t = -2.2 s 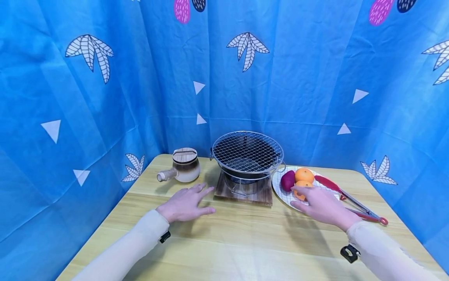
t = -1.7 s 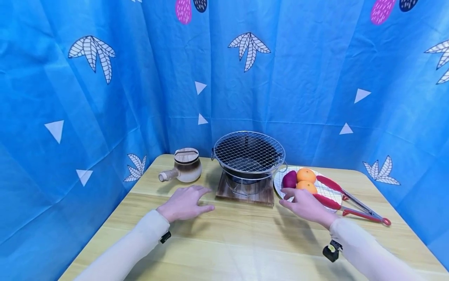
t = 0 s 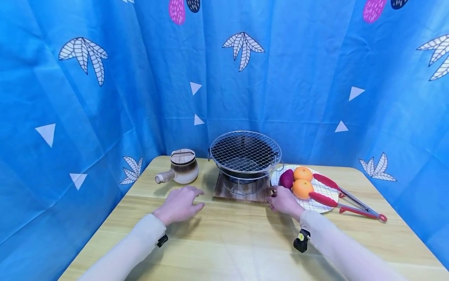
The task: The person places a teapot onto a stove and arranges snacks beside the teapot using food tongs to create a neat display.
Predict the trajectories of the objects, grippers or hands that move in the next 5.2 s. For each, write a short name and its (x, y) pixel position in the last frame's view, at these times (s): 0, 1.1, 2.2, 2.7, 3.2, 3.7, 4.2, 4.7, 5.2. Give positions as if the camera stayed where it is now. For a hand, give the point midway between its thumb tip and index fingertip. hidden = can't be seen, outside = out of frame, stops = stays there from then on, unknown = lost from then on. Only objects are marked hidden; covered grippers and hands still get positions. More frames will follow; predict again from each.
left hand: (201, 200) (180, 173) (167, 171) (164, 180) (166, 179) stops

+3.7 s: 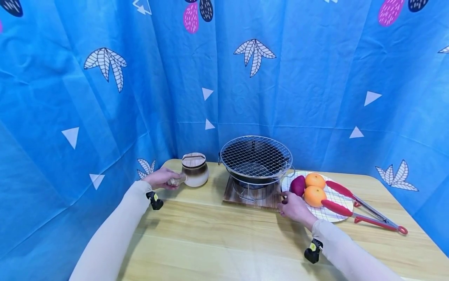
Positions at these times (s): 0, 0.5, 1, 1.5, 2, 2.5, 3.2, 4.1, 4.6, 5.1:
brown and cream ceramic teapot: (194, 171) (195, 170) (194, 171) (194, 171) (195, 171) (195, 170) (195, 170) (196, 160) (196, 152) (198, 142)
left hand: (178, 180) (178, 179) (179, 179) (178, 178) (179, 179) (179, 178) (179, 178) (180, 168) (179, 159) (182, 149)

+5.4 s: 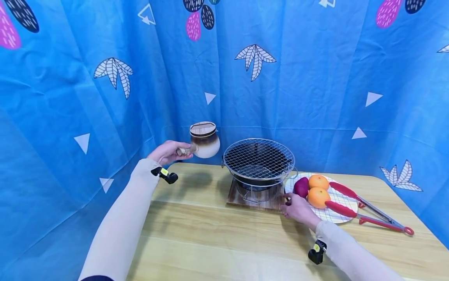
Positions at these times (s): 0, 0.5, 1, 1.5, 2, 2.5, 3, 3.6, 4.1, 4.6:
brown and cream ceramic teapot: (205, 140) (211, 133) (218, 131) (230, 127) (240, 130) (247, 132) (250, 135) stops
left hand: (188, 147) (193, 139) (201, 135) (212, 132) (222, 133) (229, 135) (231, 138) (230, 139) (232, 137) (222, 136)

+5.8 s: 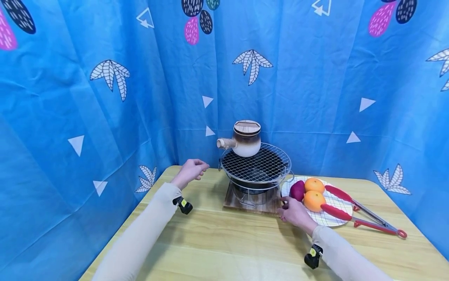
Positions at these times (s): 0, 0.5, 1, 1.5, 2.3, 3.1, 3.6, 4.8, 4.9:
left hand: (205, 166) (210, 177) (214, 187) (221, 195) (224, 199) stops
right hand: (276, 206) (276, 206) (276, 206) (277, 206) (277, 206) (276, 206) (279, 206) (309, 208) (312, 207)

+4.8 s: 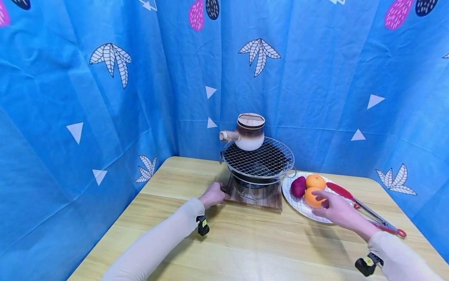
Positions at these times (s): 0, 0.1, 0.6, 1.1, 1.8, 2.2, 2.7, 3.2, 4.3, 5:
red-tipped metal tongs: (362, 205) (362, 205) (362, 205) (362, 205) (362, 205) (354, 214) (355, 215) (356, 216) (357, 214) (354, 210)
right hand: (310, 205) (313, 205) (327, 206) (338, 206) (356, 211) (365, 214) (365, 217) (366, 217) (369, 219) (371, 213)

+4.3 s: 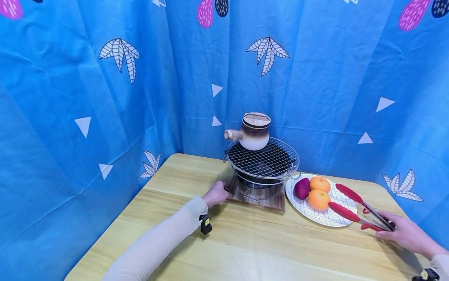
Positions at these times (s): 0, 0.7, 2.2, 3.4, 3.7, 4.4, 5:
red-tipped metal tongs: (364, 221) (361, 217) (355, 216) (356, 213) (357, 212) (362, 201) (362, 185)
orange: (319, 200) (319, 200) (319, 200) (320, 197) (321, 194) (322, 184) (322, 169)
right hand: (373, 224) (375, 218) (369, 214) (373, 212) (374, 210) (379, 200) (379, 184)

